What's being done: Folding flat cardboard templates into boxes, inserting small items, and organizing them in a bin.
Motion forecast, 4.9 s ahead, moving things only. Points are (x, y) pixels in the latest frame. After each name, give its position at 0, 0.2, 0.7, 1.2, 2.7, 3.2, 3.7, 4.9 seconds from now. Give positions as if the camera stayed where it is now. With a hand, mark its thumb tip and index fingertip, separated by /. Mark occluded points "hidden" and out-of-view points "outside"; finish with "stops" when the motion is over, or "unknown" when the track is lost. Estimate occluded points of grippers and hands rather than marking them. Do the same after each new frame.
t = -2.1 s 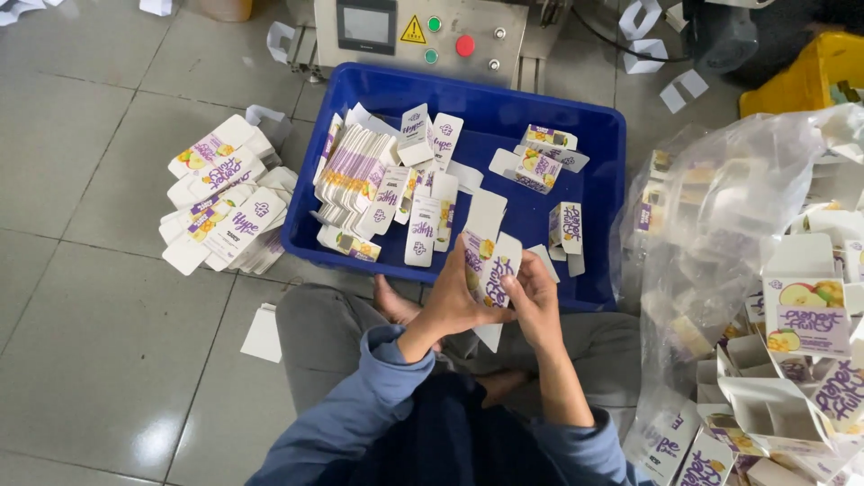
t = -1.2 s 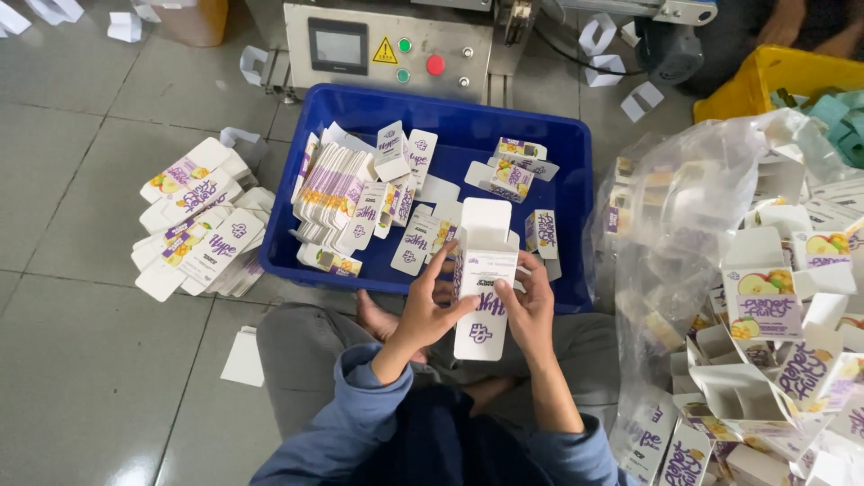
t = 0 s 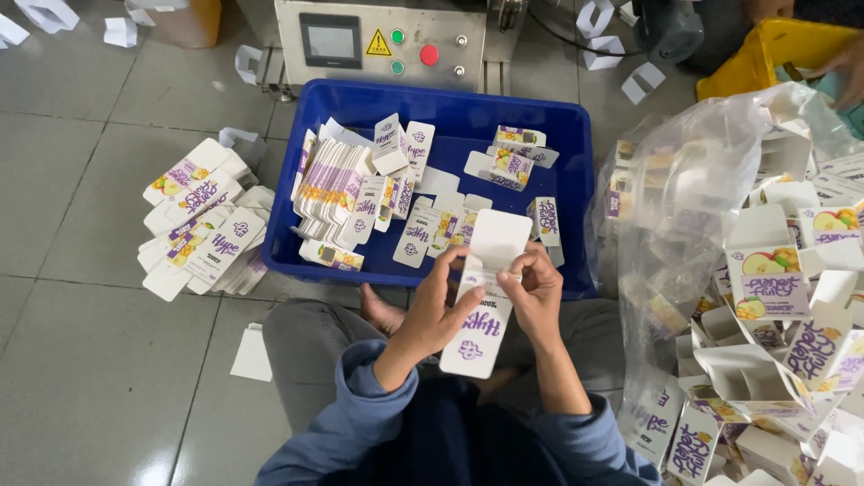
purple and white fruit-print carton: (485, 294) (482, 277) (471, 288) (470, 287) (479, 274) (509, 210) stops
purple and white fruit-print carton: (429, 231) (429, 231) (429, 231) (429, 231) (429, 231) (429, 231) (429, 231) (391, 160)
left hand: (483, 289)/(469, 250) (501, 325)/(463, 245) (475, 319)/(462, 259) (470, 317)/(451, 252) (476, 319)/(427, 249) (364, 227)/(345, 205) (364, 228)/(356, 207) (364, 232)/(348, 215)
right hand: (497, 273)/(513, 281) (486, 276)/(508, 283) (467, 289)/(486, 272) (481, 272)/(479, 258) (511, 255)/(514, 239) (496, 267)/(496, 265) (494, 266)/(495, 262) (418, 221)/(416, 221)

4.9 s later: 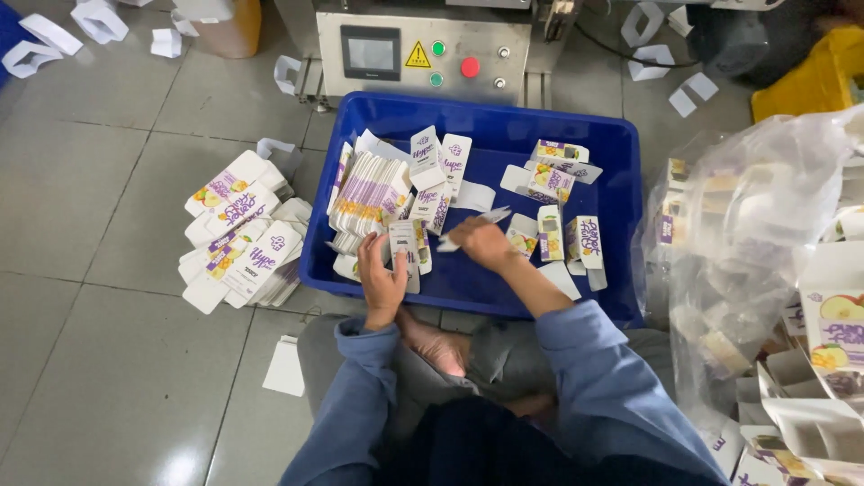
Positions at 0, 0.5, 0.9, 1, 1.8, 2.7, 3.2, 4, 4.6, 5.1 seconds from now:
purple and white fruit-print carton: (474, 227) (528, 295) (535, 322) (535, 325) (550, 307) (546, 300) (552, 296) (538, 323) (539, 344) (548, 362)
flat Hype carton template: (409, 248) (422, 269) stops
left hand: (403, 251)/(388, 233) (537, 335)/(486, 261) (548, 340)/(528, 338) (542, 341)/(531, 344) (531, 333)/(515, 292) (533, 317)/(507, 278) (540, 332)/(519, 282) (535, 348)/(516, 282) (539, 338)/(536, 322) (540, 361)/(518, 279)
right hand: (455, 237)/(453, 237) (543, 298)/(557, 288) (533, 341)/(590, 289) (523, 345)/(585, 288) (514, 333)/(550, 287) (521, 326)/(573, 287) (554, 317)/(577, 274) (550, 335)/(567, 284) (555, 338)/(542, 332) (567, 331)/(549, 306)

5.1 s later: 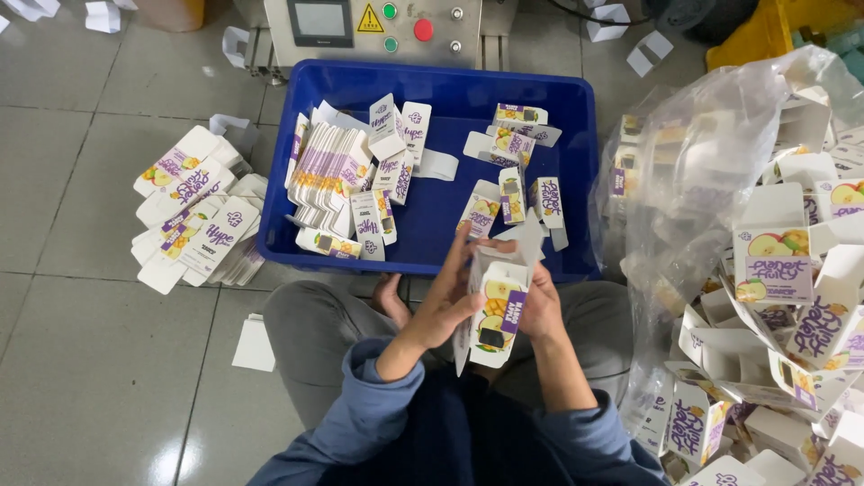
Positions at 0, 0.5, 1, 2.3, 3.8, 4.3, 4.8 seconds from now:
purple and white fruit-print carton: (497, 300) (481, 276) (480, 311) (469, 301) (531, 226) (550, 189) (550, 189)
small white card: (254, 344) (254, 344) (254, 344) (254, 344) (254, 344) (264, 333) (271, 324)
left hand: (486, 297)/(467, 225) (478, 274)/(466, 235) (485, 291)/(477, 268) (482, 328)/(464, 246) (369, 283)/(345, 256) (296, 355)/(236, 324) (284, 339)/(258, 326)
right hand: (513, 269)/(496, 247) (493, 270)/(507, 234) (493, 285)/(529, 250) (486, 290)/(475, 264) (588, 214)/(615, 207) (510, 263)/(531, 235) (507, 264)/(526, 234)

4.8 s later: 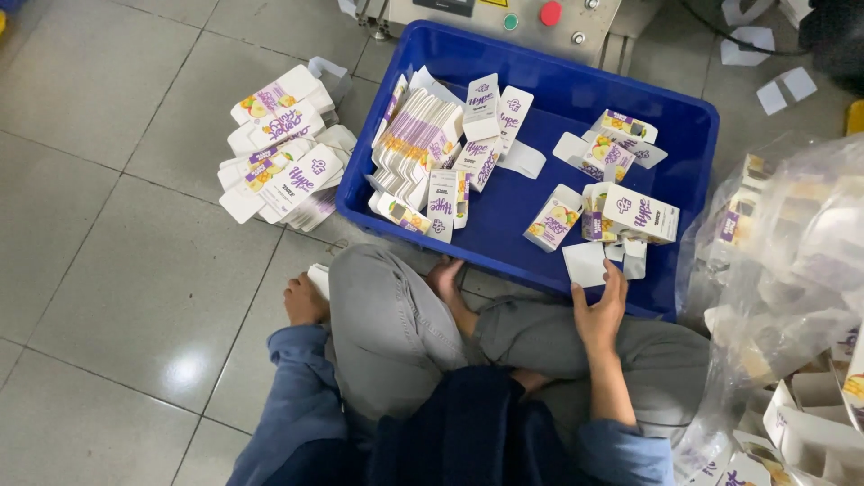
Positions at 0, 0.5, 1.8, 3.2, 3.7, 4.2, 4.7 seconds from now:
purple and white fruit-print carton: (292, 180) (292, 180) (296, 173) (495, 202) (517, 245) (556, 261) (558, 272)
small white card: (320, 279) (321, 290) (318, 307) stops
bunch of flat carton templates: hidden hidden (304, 194) (576, 207) (611, 241) stops
left hand: (328, 296)/(306, 277) (331, 293)/(298, 263) (317, 200)/(261, 165) (468, 188)/(459, 187) (503, 242)/(523, 231) (566, 268)/(541, 249) (568, 280)/(547, 256)
right hand: (576, 283)/(607, 257) (569, 283)/(595, 259) (570, 292)/(591, 268) (557, 213)/(560, 219) (543, 242)/(531, 248) (535, 290)/(545, 292) (556, 289)/(587, 254)

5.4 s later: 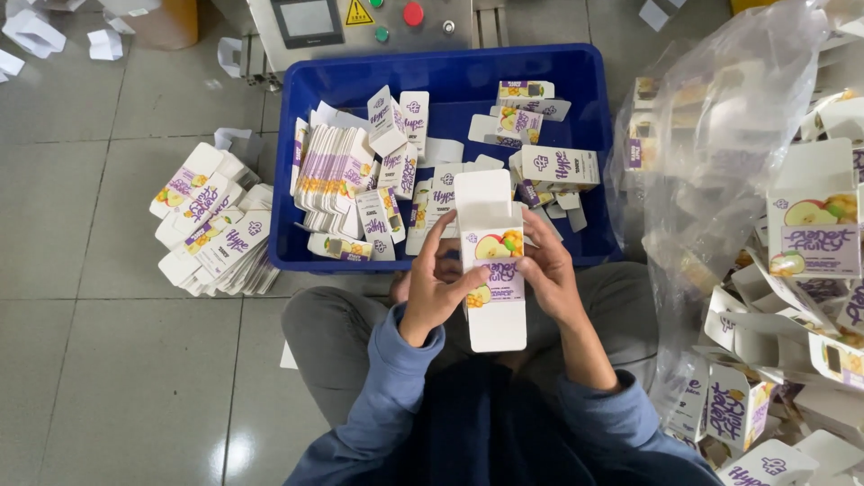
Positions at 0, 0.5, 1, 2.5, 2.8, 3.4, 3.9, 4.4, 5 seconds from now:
purple and white fruit-print carton: (491, 262) (511, 243) (489, 279) (465, 318) (467, 285) (464, 283) (455, 287) stops
left hand: (489, 274)/(451, 211) (447, 243)/(461, 229) (483, 287)/(468, 230) (462, 273)/(450, 237) (496, 301)/(450, 232) (477, 308)/(453, 238) (482, 310)/(442, 235) (479, 311)/(446, 238) (486, 304)/(440, 233)
right hand: (520, 259)/(525, 211) (502, 273)/(514, 241) (498, 285)/(514, 218) (486, 274)/(499, 254) (486, 267)/(497, 263) (486, 260)/(483, 238) (486, 267)/(480, 222) (499, 257)/(491, 247) (503, 266)/(495, 234)

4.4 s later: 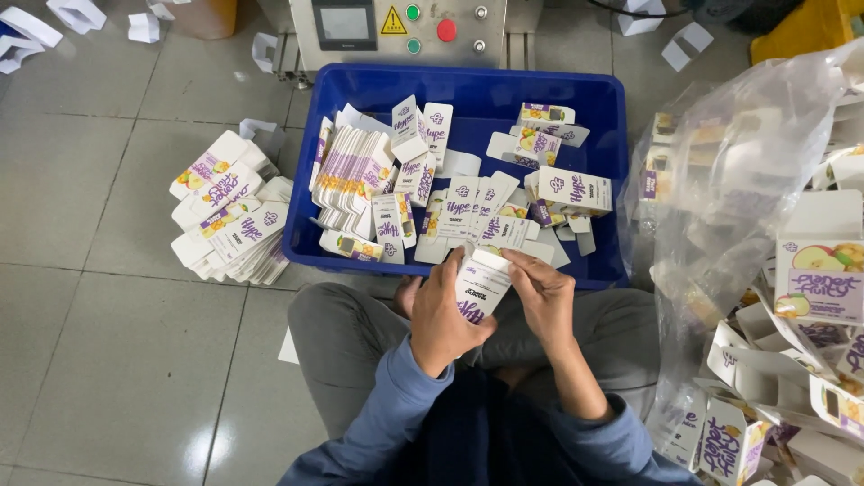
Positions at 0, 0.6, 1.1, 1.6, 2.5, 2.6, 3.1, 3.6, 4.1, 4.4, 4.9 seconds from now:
purple and white fruit-print carton: (478, 288) (477, 286) (479, 293) (481, 297) (472, 346) (484, 330) (453, 143) stops
purple and white fruit-print carton: (510, 234) (510, 234) (510, 234) (510, 234) (510, 234) (510, 234) (497, 237) (523, 213) (451, 272) (442, 251) (496, 269)
left hand: (488, 318)/(462, 244) (495, 312)/(457, 238) (498, 322)/(468, 245) (514, 323)/(471, 250) (472, 307)/(469, 297) (442, 285)/(446, 274) (406, 277)/(411, 268) (426, 280)/(417, 265) (474, 277)/(467, 258) (469, 249)/(451, 248) (433, 259)/(463, 265)
right hand: (511, 268)/(505, 257) (515, 276)/(510, 244) (509, 268)/(508, 264) (500, 285)/(506, 265) (488, 299)/(485, 297) (494, 290)/(487, 288) (504, 244)/(520, 216) (554, 214)/(555, 198) (500, 269)/(498, 269) (486, 279)/(493, 249) (499, 293)/(507, 256)

